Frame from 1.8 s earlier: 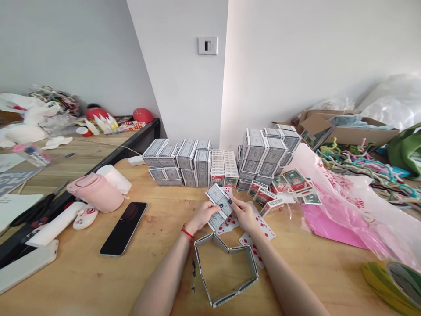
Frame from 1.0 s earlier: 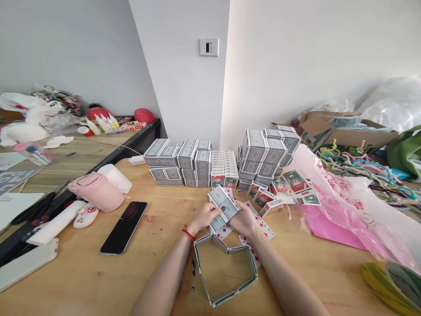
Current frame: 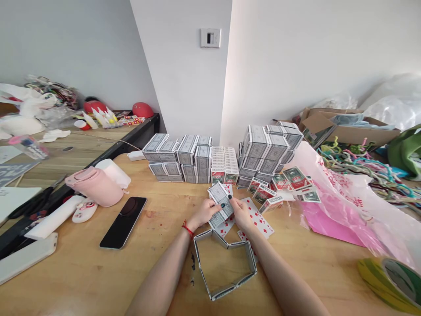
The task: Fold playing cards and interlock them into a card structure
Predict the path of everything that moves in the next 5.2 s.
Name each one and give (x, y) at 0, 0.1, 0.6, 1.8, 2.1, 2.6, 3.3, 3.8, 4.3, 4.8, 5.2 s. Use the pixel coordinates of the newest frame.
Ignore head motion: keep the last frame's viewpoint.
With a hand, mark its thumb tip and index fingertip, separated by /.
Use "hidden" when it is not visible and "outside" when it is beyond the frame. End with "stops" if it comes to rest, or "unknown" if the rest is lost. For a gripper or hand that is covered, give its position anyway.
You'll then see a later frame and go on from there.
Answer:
folded grey-backed card assembly: (220, 203) (220, 203) (219, 200) (199, 186) (198, 186) (203, 188) (202, 188) (202, 189) (205, 189) (206, 189) (211, 186)
red diamond number card: hidden hidden hidden (220, 212) (219, 214) (222, 212) (223, 207) (224, 207) (225, 211) (225, 211) (232, 201)
left hand: (225, 207)/(223, 214) (225, 206)/(222, 213) (223, 206)/(222, 211) (197, 185)/(201, 181) (197, 185)/(202, 181) (203, 188)/(205, 182) (204, 190)/(209, 188) (205, 191)/(209, 189) (208, 192)/(210, 188) (209, 193)/(211, 189) (199, 196)/(211, 191)
right hand: (229, 198)/(227, 207) (230, 199)/(227, 207) (231, 198)/(226, 202) (223, 210)/(219, 211) (220, 212)/(216, 210) (223, 209)/(219, 208) (229, 206)/(225, 205) (230, 206)/(226, 205) (226, 206)/(228, 211) (227, 205)/(228, 208) (236, 200)/(235, 203)

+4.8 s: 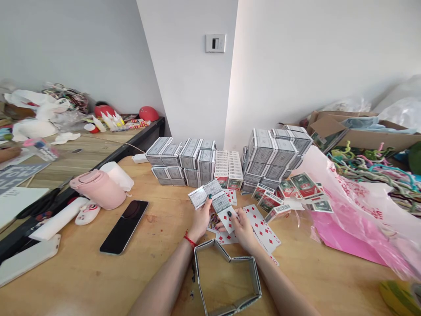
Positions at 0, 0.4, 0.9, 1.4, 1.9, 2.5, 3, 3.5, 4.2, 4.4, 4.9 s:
folded grey-backed card assembly: (209, 194) (214, 191) (207, 215) (209, 213) (213, 215) (211, 219) (212, 222) (213, 222) stops
red diamond number card: (228, 219) (236, 208) (236, 213) (237, 211) (236, 212) (230, 214) stops
left hand: (212, 199)/(213, 195) (201, 202)/(213, 197) (210, 214)/(214, 205) (214, 209)/(214, 205) (220, 211)/(220, 208) (218, 210)/(215, 197) (220, 214)/(215, 204) (220, 214)/(217, 205) stops
right hand: (230, 212)/(231, 215) (240, 207)/(240, 210) (236, 211)/(242, 213) (240, 207)/(243, 212) (239, 208)/(242, 213) (234, 213)/(238, 214) stops

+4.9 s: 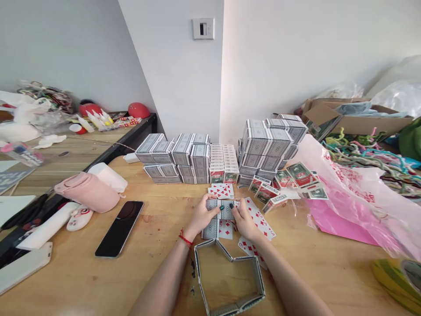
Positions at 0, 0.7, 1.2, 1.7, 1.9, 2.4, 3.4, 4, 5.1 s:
folded grey-backed card assembly: (212, 218) (228, 233) (235, 197) (240, 197) (240, 197) (240, 198) (240, 199) stops
red diamond number card: (227, 210) (224, 210) (216, 196) (219, 202) (222, 205) stops
left hand: (219, 208)/(216, 199) (223, 210)/(224, 205) (214, 199)/(210, 198) (212, 198)/(217, 197) (213, 201)/(219, 201) (217, 207)/(223, 204) (220, 204)/(216, 211) (217, 202)/(215, 214) (216, 201)/(213, 211)
right hand: (231, 205)/(232, 206) (229, 207)/(227, 209) (237, 202)/(230, 198) (233, 205)/(232, 199) (232, 205)/(232, 200) (232, 206)/(232, 199) (231, 206)/(232, 201) stops

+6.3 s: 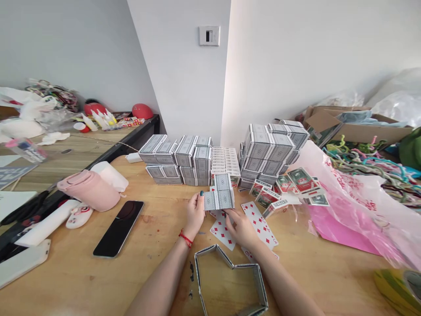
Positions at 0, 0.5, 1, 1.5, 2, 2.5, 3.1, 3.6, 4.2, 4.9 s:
folded grey-backed card assembly: (222, 192) (213, 192) (207, 196) (202, 200) (205, 199) (206, 200) (208, 202) (211, 204) (216, 206) (225, 207)
red diamond number card: (210, 201) (200, 197) (195, 196) (190, 196) (188, 192) (189, 193) (191, 193) (194, 195) (199, 197) (210, 203)
diamond face card: (228, 215) (231, 202) (231, 201) (226, 205) (225, 207) (225, 208) (227, 210) (229, 210) (231, 212) (241, 206)
left hand: (203, 195)/(205, 203) (196, 193)/(196, 197) unknown
right hand: (228, 219)/(221, 214) (241, 211)/(233, 210) (237, 206)/(238, 196) (231, 210)/(231, 199) (231, 210)/(228, 202) (233, 210)/(229, 203) (233, 209)/(230, 202) (234, 209)/(230, 202) (234, 207)/(234, 202) (243, 201)/(242, 203)

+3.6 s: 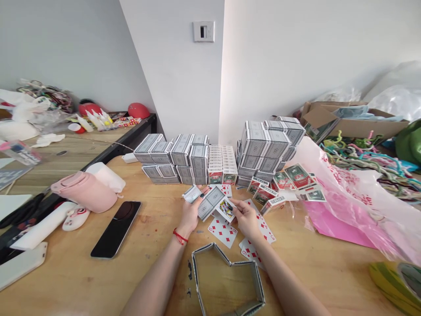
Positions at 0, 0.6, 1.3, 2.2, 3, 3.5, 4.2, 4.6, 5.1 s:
folded grey-backed card assembly: (209, 203) (213, 205) (223, 206) (222, 223) stops
red diamond number card: (191, 194) (196, 196) (207, 202) (207, 232) stops
diamond face card: (226, 209) (228, 210) (239, 204) (236, 208) stops
left hand: (204, 197)/(201, 186) (208, 199)/(207, 188) (192, 194)/(211, 192) (217, 210)/(222, 207) (218, 209)/(217, 211) (218, 210)/(219, 213) stops
right hand: (231, 207)/(228, 200) (232, 206)/(232, 201) (240, 199)/(240, 201) (235, 202)/(236, 207) (235, 202)/(237, 206) (234, 203)/(234, 205) (232, 204)/(235, 208) stops

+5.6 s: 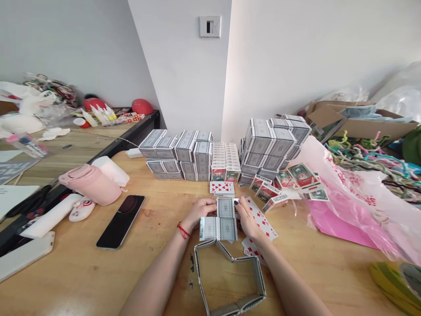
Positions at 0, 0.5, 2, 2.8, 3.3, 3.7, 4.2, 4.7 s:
diamond face card: (235, 206) (240, 202) (238, 199) (225, 201) (223, 201) (221, 201) (226, 203) (225, 203)
left hand: (222, 208)/(222, 211) (223, 210)/(226, 209) (222, 208)/(225, 205) (221, 200)/(223, 200) (221, 200)/(221, 204) (223, 201)/(223, 200) stops
right hand: (236, 204)/(236, 209) (239, 198)/(239, 201) (236, 200)/(237, 203) (230, 211)/(225, 194) (228, 212)/(223, 196) (228, 208)/(222, 198) (232, 205)/(229, 213) (230, 207)/(227, 213)

